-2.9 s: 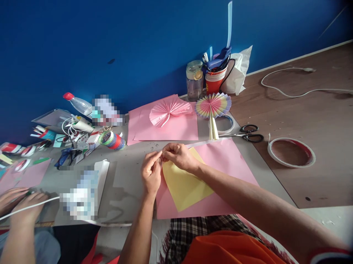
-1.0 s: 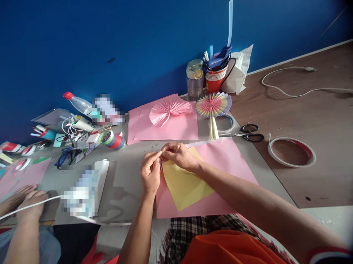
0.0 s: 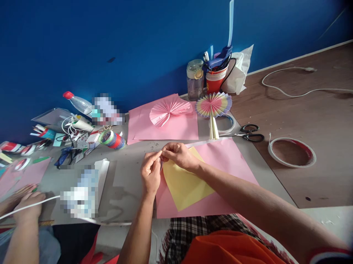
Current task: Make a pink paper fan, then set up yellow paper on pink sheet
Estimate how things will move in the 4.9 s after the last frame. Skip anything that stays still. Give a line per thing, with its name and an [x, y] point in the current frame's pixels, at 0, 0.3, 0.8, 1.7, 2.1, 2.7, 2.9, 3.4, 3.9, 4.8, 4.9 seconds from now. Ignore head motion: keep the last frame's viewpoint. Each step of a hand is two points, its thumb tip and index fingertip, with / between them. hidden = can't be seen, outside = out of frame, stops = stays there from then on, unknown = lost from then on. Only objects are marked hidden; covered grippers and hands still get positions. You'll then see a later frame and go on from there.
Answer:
left hand: [158, 159]/[162, 152] [158, 159]/[163, 152] [158, 159]/[162, 153] [159, 155]/[161, 153] [160, 155]/[161, 156] [159, 155]/[161, 158] [159, 156]/[160, 159] [160, 155]/[162, 155] stops

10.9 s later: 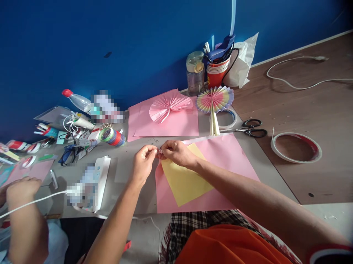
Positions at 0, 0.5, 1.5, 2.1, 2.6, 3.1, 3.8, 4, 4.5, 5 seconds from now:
left hand: [157, 150]/[157, 152] [158, 150]/[158, 151] [153, 149]/[154, 152] [152, 150]/[154, 152] [153, 149]/[156, 151] [153, 149]/[150, 145] [151, 151]/[149, 144] [151, 150]/[151, 145] [142, 152]/[143, 145] [162, 168]/[163, 161]
right hand: [164, 153]/[163, 155] [164, 154]/[163, 154] [165, 152]/[165, 153] [167, 151]/[166, 152] [167, 150]/[167, 150] [169, 145]/[163, 147] [167, 151]/[164, 151] [166, 150]/[165, 151] [168, 150]/[165, 150] [169, 147]/[162, 143]

